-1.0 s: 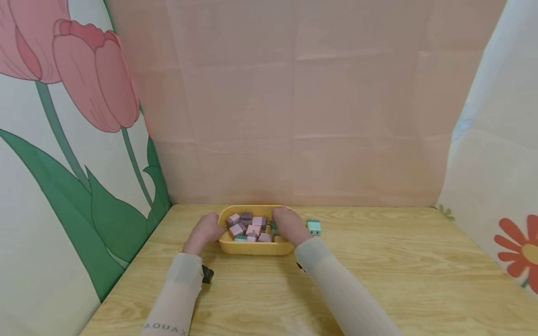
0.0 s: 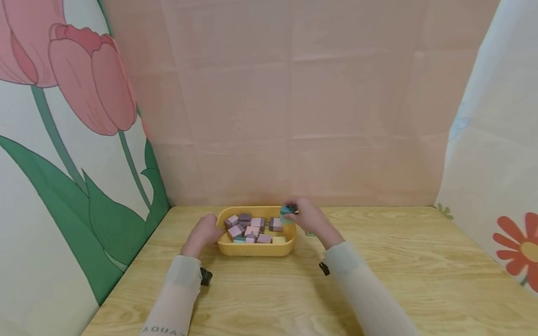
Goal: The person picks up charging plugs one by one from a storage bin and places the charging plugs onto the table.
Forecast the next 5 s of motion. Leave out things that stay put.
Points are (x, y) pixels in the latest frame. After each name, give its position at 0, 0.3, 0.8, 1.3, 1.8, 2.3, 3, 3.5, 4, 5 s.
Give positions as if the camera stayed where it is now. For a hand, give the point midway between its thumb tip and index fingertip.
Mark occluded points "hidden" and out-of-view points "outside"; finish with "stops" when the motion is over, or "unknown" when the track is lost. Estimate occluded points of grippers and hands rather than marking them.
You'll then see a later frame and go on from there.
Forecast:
teal charging plug: (287, 213) (306, 209) (332, 210) (336, 216) (335, 224) (333, 226) stops
right hand: (298, 209) (318, 205) (344, 204) (349, 210) (348, 217) (346, 218) (347, 222) stops

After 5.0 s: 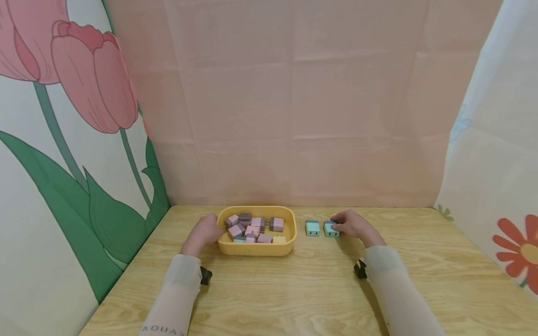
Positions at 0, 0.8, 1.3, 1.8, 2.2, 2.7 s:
right hand: (345, 222) (343, 223) (343, 218) (321, 212) (298, 224) (291, 235)

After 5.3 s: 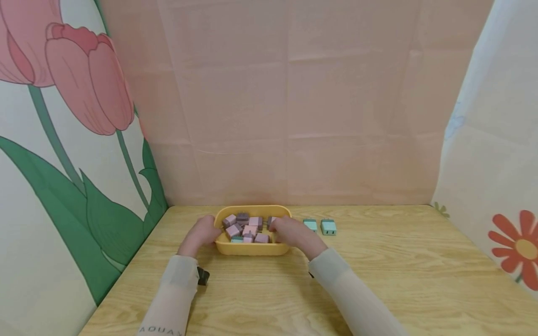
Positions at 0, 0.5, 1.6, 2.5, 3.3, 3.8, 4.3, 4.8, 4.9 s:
pale yellow charging plug: (276, 238) (276, 237) (274, 232) (289, 212) (340, 202) (346, 212) (347, 221) (344, 226) (344, 226)
right hand: (286, 237) (287, 237) (285, 233) (298, 214) (350, 204) (357, 212) (359, 221) (357, 225) (357, 225)

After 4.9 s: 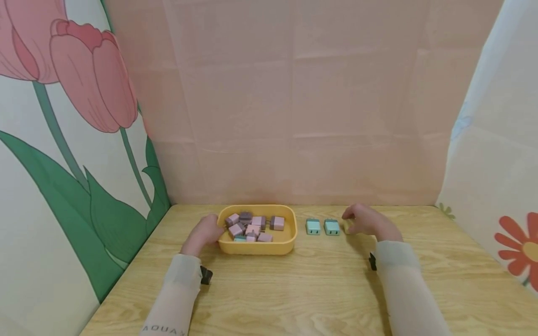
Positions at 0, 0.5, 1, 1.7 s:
right hand: (360, 225) (360, 226) (360, 223) (344, 212)

